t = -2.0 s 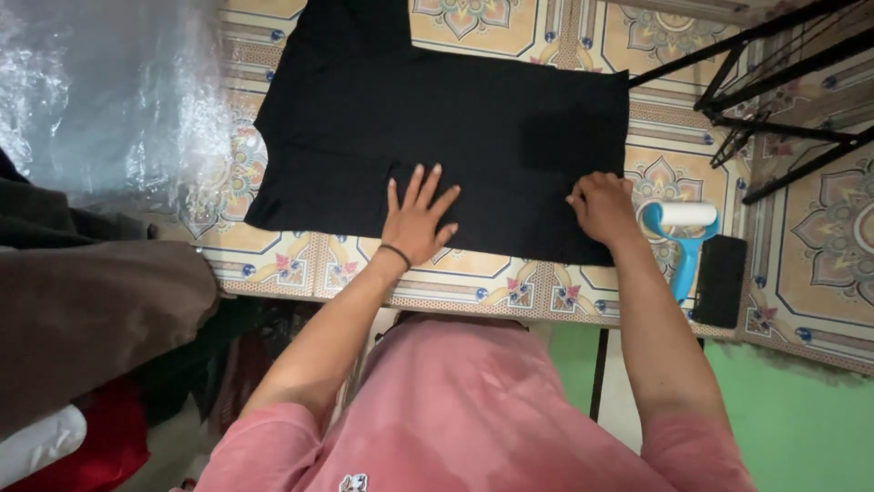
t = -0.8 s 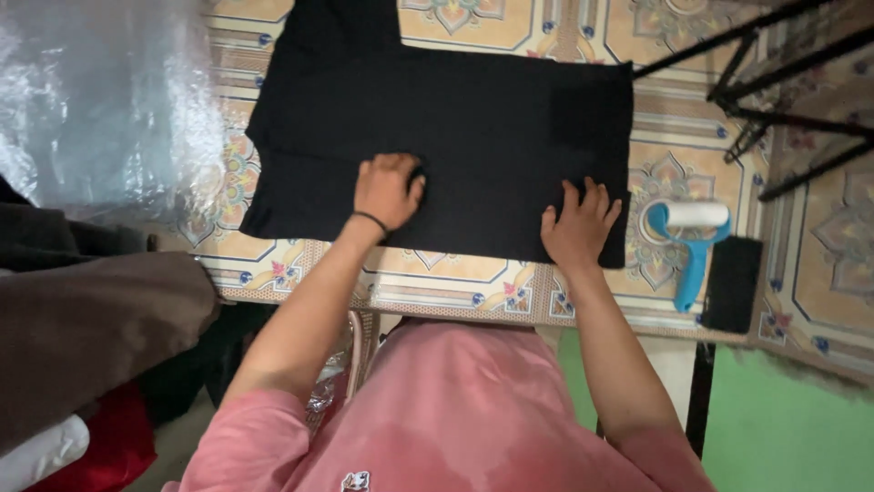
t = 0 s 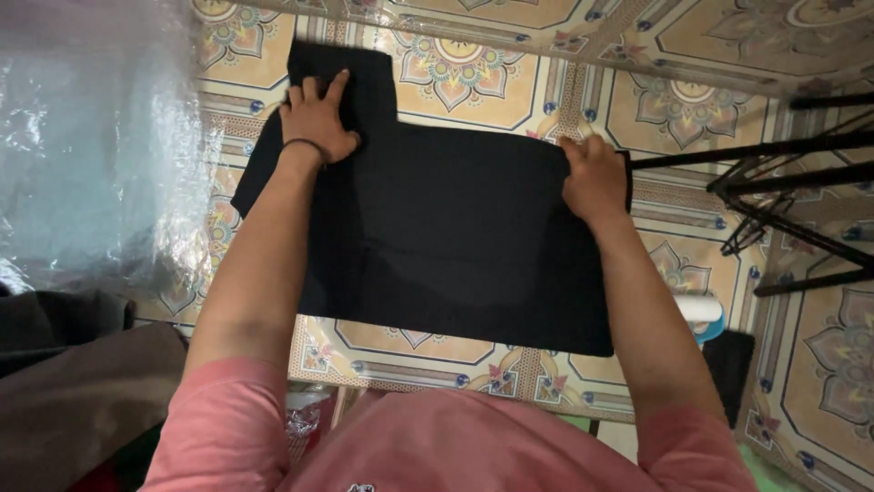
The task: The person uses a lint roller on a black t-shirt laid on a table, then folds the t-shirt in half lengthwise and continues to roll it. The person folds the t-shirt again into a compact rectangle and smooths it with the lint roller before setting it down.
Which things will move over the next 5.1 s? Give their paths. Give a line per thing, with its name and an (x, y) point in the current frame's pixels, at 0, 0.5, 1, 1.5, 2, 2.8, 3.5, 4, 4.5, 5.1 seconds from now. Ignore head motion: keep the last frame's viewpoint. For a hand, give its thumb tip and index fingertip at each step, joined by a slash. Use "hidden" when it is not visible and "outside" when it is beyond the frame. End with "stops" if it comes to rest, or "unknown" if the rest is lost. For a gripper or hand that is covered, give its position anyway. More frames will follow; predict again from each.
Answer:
black t-shirt: (437, 219) (431, 250) (427, 270) (429, 266) (433, 263) (429, 261) (421, 269) (420, 268) (428, 260) (419, 275)
left hand: (357, 137)/(346, 69) (314, 162)/(309, 144) (314, 304)/(301, 281) (273, 205)/(245, 189) (262, 173)/(258, 163) (276, 242)/(257, 240) (279, 235)/(256, 224) (271, 243)/(279, 236) (294, 212)/(298, 203) (288, 243)/(277, 239)
right hand: (574, 171)/(563, 138) (610, 216)/(609, 210) (588, 298)/(586, 293) (594, 296)/(600, 284) (605, 233)/(620, 232) (421, 277)/(425, 260) (354, 224)/(379, 211) (379, 231)/(379, 214) (376, 227)/(376, 204) (334, 265)/(332, 241)

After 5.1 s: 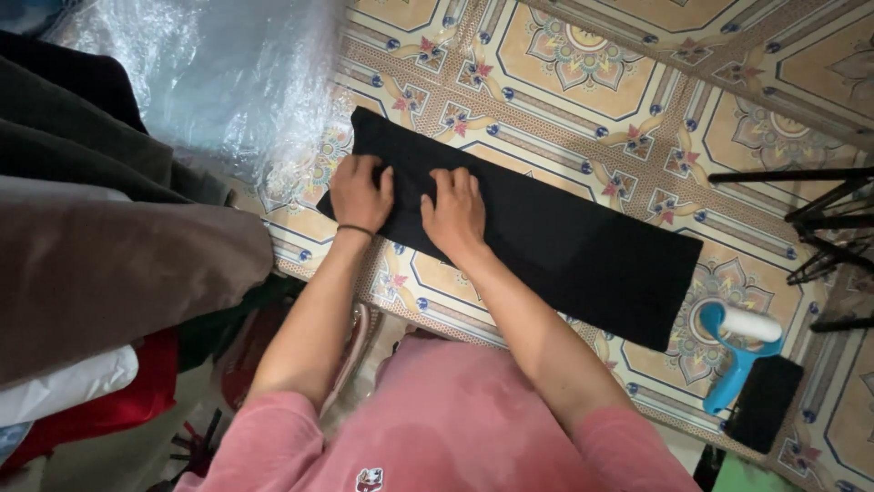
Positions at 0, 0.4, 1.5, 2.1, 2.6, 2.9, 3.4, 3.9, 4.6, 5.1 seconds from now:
blue lint roller: (743, 344) (743, 344) (743, 344) (743, 344) (743, 344) (743, 344) (743, 344) (743, 344) (736, 327) (657, 248)
left hand: (388, 170)/(379, 164) (368, 180)/(361, 163) (420, 163)/(394, 120) (500, 243)/(503, 209) (608, 307)/(623, 276) (643, 302)/(648, 284) (660, 275)/(650, 272) (642, 287)/(650, 281) (665, 293)/(667, 257) (620, 271)/(615, 233)
right hand: (428, 199)/(433, 175) (456, 216)/(478, 183) (463, 220)/(484, 186) (583, 264)/(618, 243) (621, 298)/(632, 285) (705, 353)/(711, 345) (643, 319)/(653, 300) (669, 295)/(686, 287) (725, 357)/(756, 344) (662, 279)/(678, 256)

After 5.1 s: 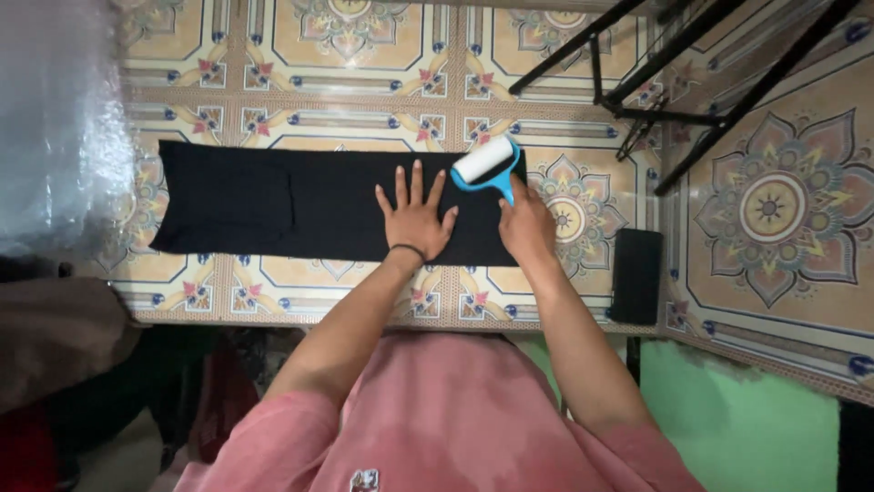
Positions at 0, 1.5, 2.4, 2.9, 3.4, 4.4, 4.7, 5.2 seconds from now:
blue lint roller: (492, 175) (491, 186) (419, 182) (368, 181) (430, 224) (279, 179) (221, 172) (233, 203)
left hand: (456, 208)/(443, 175) (427, 203)/(425, 194) (303, 190)/(284, 179) (305, 196)/(284, 192) (304, 198)/(289, 196) (201, 211)/(188, 192) (187, 215)/(181, 213) (172, 227)/(169, 226)
right hand: (503, 202)/(511, 175) (521, 206)/(513, 183) (452, 193)/(438, 175) (402, 197)/(390, 168) (463, 238)/(450, 217) (306, 190)/(298, 171) (251, 183)/(240, 161) (261, 211)/(245, 191)

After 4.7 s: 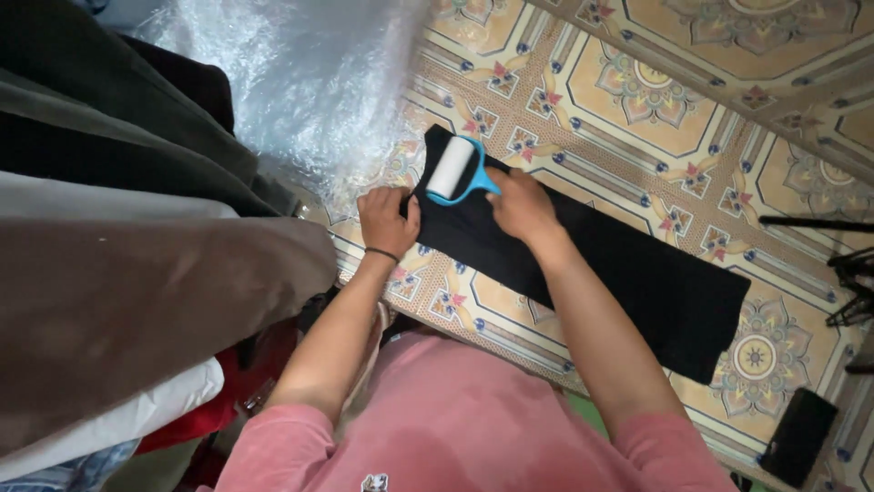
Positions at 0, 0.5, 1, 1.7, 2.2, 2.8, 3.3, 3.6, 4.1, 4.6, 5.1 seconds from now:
blue lint roller: (463, 174) (471, 212) (432, 216) (515, 246) (553, 273) (579, 230) (630, 280) (631, 311) (744, 342) (817, 348) (817, 348)
left hand: (415, 199)/(410, 195) (397, 205)/(395, 203) (374, 202)/(377, 195) (479, 225)/(478, 200) (518, 253)/(516, 215) (535, 230)/(530, 213) (548, 257)/(561, 232) (570, 256)/(571, 241) (693, 346)/(696, 308) (667, 342)/(669, 320) (658, 304)/(664, 291)
right hand: (491, 198)/(486, 172) (499, 233)/(491, 208) (461, 238)/(452, 214) (539, 271)/(536, 249) (577, 301)/(571, 278) (594, 257)/(593, 235) (650, 309)/(642, 286) (650, 335)/(641, 312) (746, 378)/(744, 351) (700, 333)/(740, 330) (690, 312)/(695, 313)

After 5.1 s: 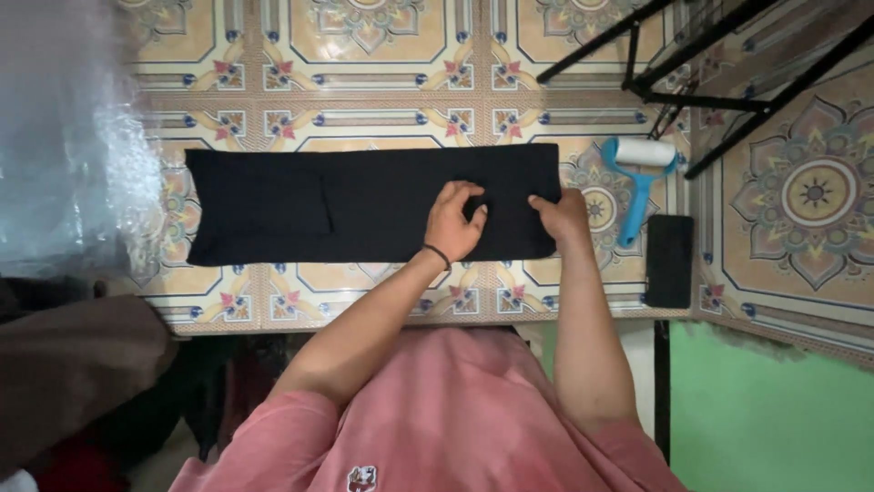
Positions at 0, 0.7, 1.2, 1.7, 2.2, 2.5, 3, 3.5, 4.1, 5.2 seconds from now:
black t-shirt: (376, 205) (336, 208) (332, 205) (354, 199) (366, 197) stops
blue lint roller: (640, 174) (640, 174) (640, 174) (640, 174) (640, 174) (640, 174) (640, 174) (642, 169) (496, 169) (486, 222)
left hand: (482, 207)/(482, 191) (438, 162)/(455, 172) (407, 179)/(382, 129) (436, 194)/(431, 162) (437, 186)/(433, 161) (442, 197)/(444, 174) (454, 197)/(443, 172) (535, 241)/(536, 223) (435, 220)/(426, 203) (398, 213)/(401, 205)
right hand: (530, 196)/(544, 194) (442, 202)/(469, 156) (462, 217)/(475, 193) (480, 194)/(489, 183) (462, 206)/(468, 169) (465, 185)/(477, 150) (483, 242)/(486, 207) (608, 207)/(656, 181) (536, 184)/(517, 160) (531, 231)/(506, 212)

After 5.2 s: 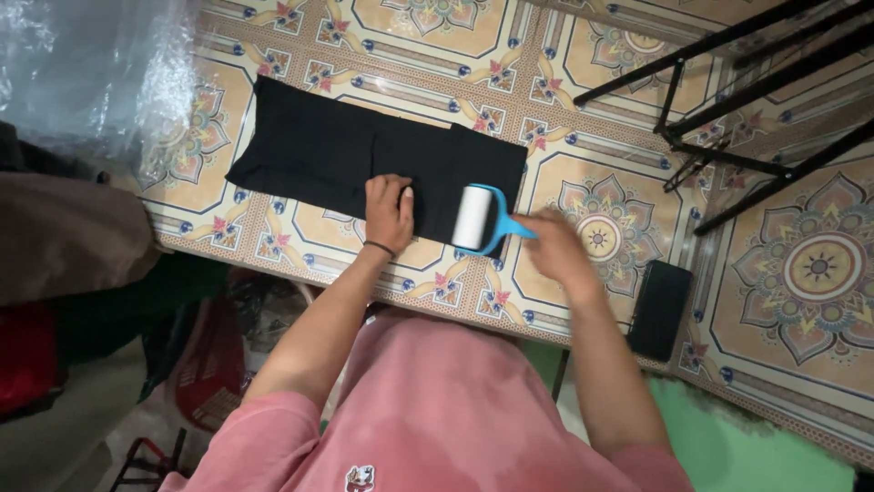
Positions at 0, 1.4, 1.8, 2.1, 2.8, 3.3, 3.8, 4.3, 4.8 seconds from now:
black t-shirt: (378, 165) (380, 166) (358, 158) (347, 154) (351, 156) (404, 153) (407, 150) (401, 151) (402, 156)
blue lint roller: (488, 221) (603, 176) (603, 176) (603, 176) (603, 176) (603, 176) (603, 176) (603, 176) (538, 154)
left hand: (406, 188)/(411, 182) (460, 212)/(457, 180) (438, 156)/(442, 166) (384, 147)/(380, 145) (300, 138)/(261, 117) (343, 121)/(322, 104) (437, 181)/(442, 165) (499, 226)/(506, 189) (435, 150)/(424, 148)
right hand: (529, 243)/(510, 218) (490, 197)/(519, 182) (434, 193)/(439, 160) (411, 192)/(415, 164) (405, 165)/(429, 134) (470, 176)/(496, 161) (439, 194)/(451, 161) (556, 207)/(587, 190) (564, 191)/(570, 165)

